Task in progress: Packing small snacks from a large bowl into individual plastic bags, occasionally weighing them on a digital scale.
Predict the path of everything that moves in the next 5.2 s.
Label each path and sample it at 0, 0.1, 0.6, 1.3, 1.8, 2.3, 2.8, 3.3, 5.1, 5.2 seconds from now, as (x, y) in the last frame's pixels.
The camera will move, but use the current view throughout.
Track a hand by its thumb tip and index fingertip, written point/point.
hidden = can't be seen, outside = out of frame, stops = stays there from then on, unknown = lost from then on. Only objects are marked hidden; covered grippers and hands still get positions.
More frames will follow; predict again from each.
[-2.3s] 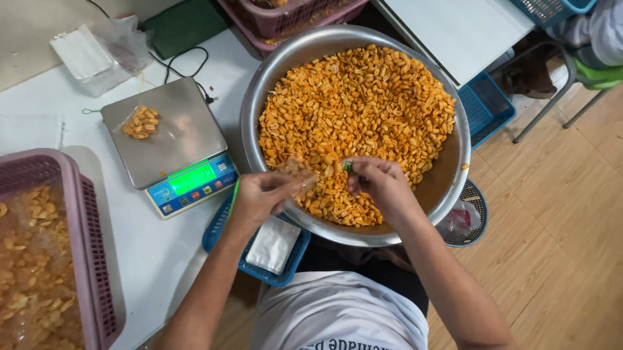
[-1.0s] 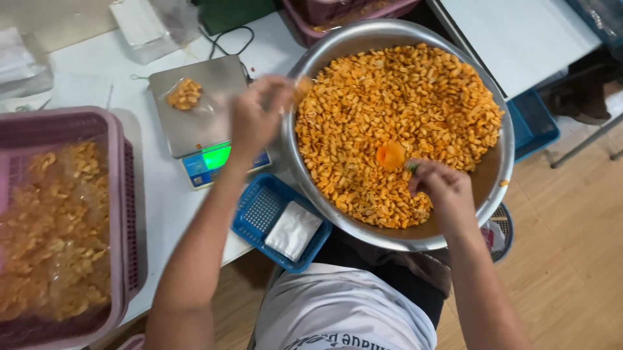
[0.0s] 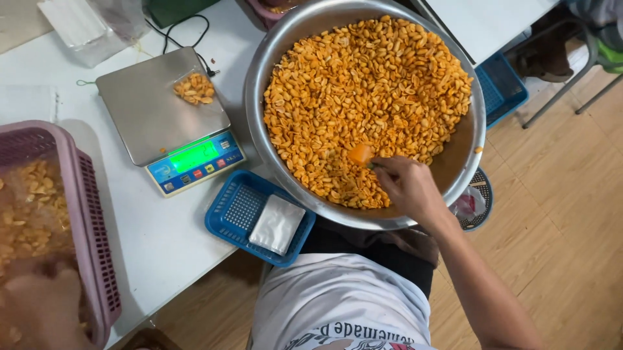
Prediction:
small orange scoop with green handle: (362, 155) (352, 158) (377, 171) (329, 165) (359, 131) (379, 121) (352, 159) (368, 171) (362, 77) (337, 99)
small clear plastic snack bag: (195, 88) (195, 88) (195, 88) (195, 88) (195, 88) (195, 88) (195, 88) (224, 107) hidden hidden
small clear plastic snack bag: hidden hidden hidden (277, 189) (347, 159) (356, 157) (236, 126) (132, 100) stops
left hand: (66, 260)/(61, 266) (65, 255)/(55, 263) (278, 218)/(265, 213) (285, 176)/(285, 176) (351, 164)/(349, 154) (353, 156)/(355, 147) (171, 97)/(171, 89) (196, 89)/(205, 86) (259, 209)/(242, 198) (277, 215)/(257, 204)
right hand: (374, 174)/(365, 167) (372, 168)/(363, 162) (378, 185)/(379, 184) (357, 169)/(348, 170) (380, 153)/(373, 140) (401, 141)/(392, 130) (363, 180)/(360, 174) (380, 186)/(377, 177) (361, 103)/(361, 102) (347, 124)/(347, 126)

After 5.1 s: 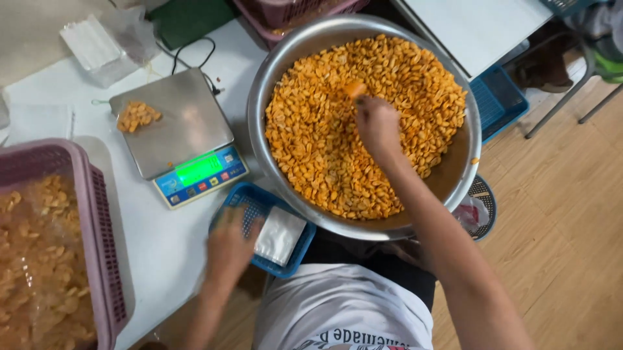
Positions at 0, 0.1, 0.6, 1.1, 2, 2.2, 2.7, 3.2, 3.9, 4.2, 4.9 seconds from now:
small orange scoop with green handle: (355, 90) (332, 111) (378, 180) (326, 180) (366, 136) (364, 137) (374, 155) (338, 167) (356, 141) (361, 140) (338, 181)
small clear plastic snack bag: (138, 116) (138, 116) (138, 116) (138, 116) (138, 116) (138, 116) (138, 116) (141, 112) (316, 179) (328, 170) hidden
small clear plastic snack bag: hidden hidden (246, 204) (284, 194) (344, 168) (344, 172) (261, 93) (197, 101) stops
left hand: (258, 218)/(242, 207) (276, 223)/(256, 213) (245, 210)/(252, 208) (288, 186)/(287, 186) (347, 181)/(349, 155) (347, 185)/(348, 158) (248, 93)/(251, 92) (123, 121)/(123, 115) (321, 196)/(321, 158) (329, 191)/(330, 155) (89, 242)/(75, 255)
right hand: (355, 114)/(355, 114) (342, 135)/(342, 137) (384, 191)/(384, 193) (356, 181)/(349, 183) (394, 153)/(383, 144) (388, 156)/(379, 146) (398, 165)/(388, 163) (353, 181)/(346, 174) (383, 156)/(373, 148) (392, 153)/(381, 146) (357, 188)/(347, 187)

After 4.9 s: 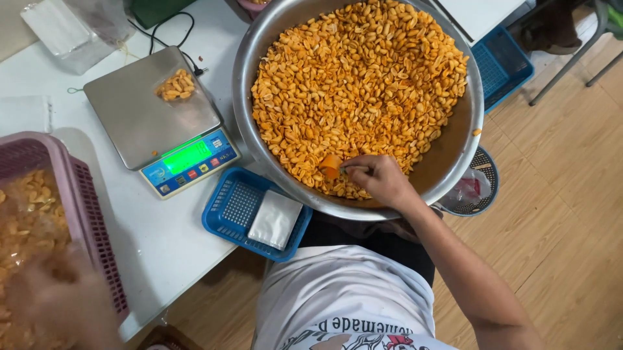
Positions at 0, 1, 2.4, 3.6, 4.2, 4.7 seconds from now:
small orange scoop with green handle: (332, 166) (369, 123) (359, 103) (321, 163) (329, 120) (349, 136)
small clear plastic snack bag: (175, 87) (175, 87) (175, 87) (238, 117) (304, 157) hidden
small clear plastic snack bag: hidden (245, 197) (330, 148) (117, 103) stops
left hand: (75, 243)/(63, 257) (241, 204)/(248, 204) (332, 149)/(332, 136) (246, 127)/(220, 94) (307, 181)/(304, 138) outside/(15, 231)
right hand: (352, 172)/(341, 172) (373, 151)/(371, 149) (376, 134)/(371, 122) (342, 175)/(334, 168) (354, 144)/(348, 132) (367, 147)/(358, 141)

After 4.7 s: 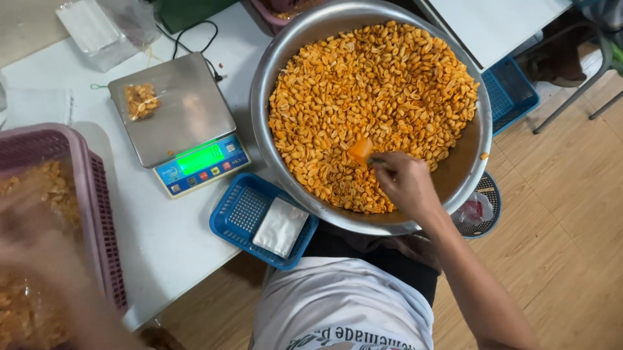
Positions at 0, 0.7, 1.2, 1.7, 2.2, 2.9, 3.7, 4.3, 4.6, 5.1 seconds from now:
small orange scoop with green handle: (362, 151) (321, 161) (339, 178) (345, 145) (373, 127) (354, 163) (365, 143) (379, 150) (370, 141) (336, 168)
small clear plastic snack bag: (141, 101) (141, 101) (141, 101) (141, 101) (141, 101) (141, 101) (305, 163) hidden hidden hidden
small clear plastic snack bag: hidden (279, 220) (256, 194) (324, 173) (352, 158) (200, 100) stops
left hand: (17, 210)/(30, 219) (274, 218)/(265, 217) (251, 195)/(254, 184) (328, 179)/(321, 167) (353, 168)/(354, 154) (197, 113)/(197, 101) (315, 187)/(305, 139) (97, 182)/(103, 194) (98, 189)/(77, 188) (270, 211)/(263, 217)
right hand: (380, 163)/(371, 156) (338, 171)/(334, 169) (355, 184)/(349, 183) (371, 162)/(362, 155) (390, 159)/(385, 148) (366, 181)/(361, 173) (385, 159)/(377, 148) (392, 171)/(387, 162) (383, 156)/(374, 153) (346, 182)/(341, 179)

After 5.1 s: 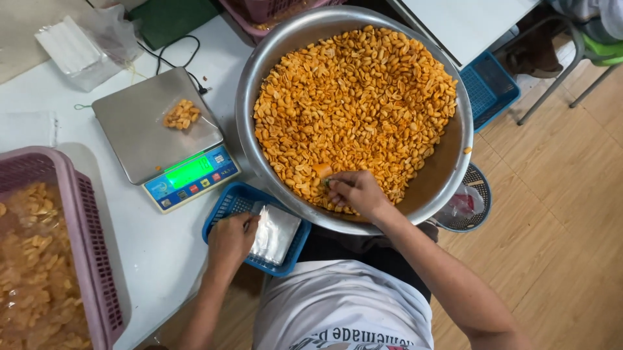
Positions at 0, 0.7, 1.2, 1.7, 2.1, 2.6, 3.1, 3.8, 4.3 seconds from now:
small orange scoop with green handle: (322, 172) (311, 154) (344, 136) (340, 153) (322, 175) (349, 136) (351, 137) (353, 162) (318, 184)
small clear plastic snack bag: (181, 116) (181, 116) (181, 116) (181, 116) (181, 116) (297, 164) (222, 143) hidden hidden
small clear plastic snack bag: (268, 227) (284, 176) (331, 164) (157, 101) (132, 118) stops
left hand: (260, 218)/(254, 225) (292, 182)/(286, 177) (334, 171)/(331, 151) (175, 94)/(174, 91) (180, 118)/(179, 120) (301, 183)/(289, 140) (211, 145)/(212, 142) (266, 226)/(251, 224) (244, 203)/(245, 192)
right hand: (332, 184)/(328, 182) (342, 157)/(333, 154) (363, 160)/(357, 151) (354, 171)/(348, 162) (344, 181)/(336, 175) (368, 156)/(361, 146) (367, 157)/(363, 148) (357, 182)/(358, 180) (333, 181)/(328, 182)

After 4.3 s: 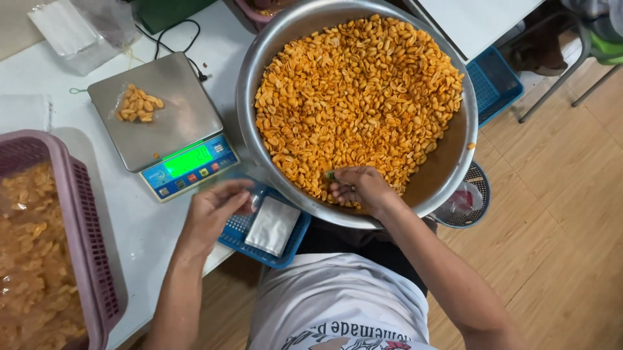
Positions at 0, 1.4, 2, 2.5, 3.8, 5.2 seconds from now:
small orange scoop with green handle: (321, 177) (343, 150) (346, 163) (348, 164) (338, 140) (309, 166)
small clear plastic snack bag: (138, 104) (138, 104) (173, 139) (338, 180) hidden hidden
small clear plastic snack bag: (250, 197) (191, 87) (177, 87) stops
left hand: (246, 195)/(248, 183) (196, 84)/(194, 85) (151, 127)/(162, 129) (337, 175)/(343, 154) (13, 285)/(14, 291) (268, 216)/(258, 205)
right hand: (337, 174)/(332, 175) (355, 169)/(353, 162) (358, 179)/(355, 171) (356, 179)/(355, 171) (357, 150)/(349, 145) (331, 173)/(324, 166)

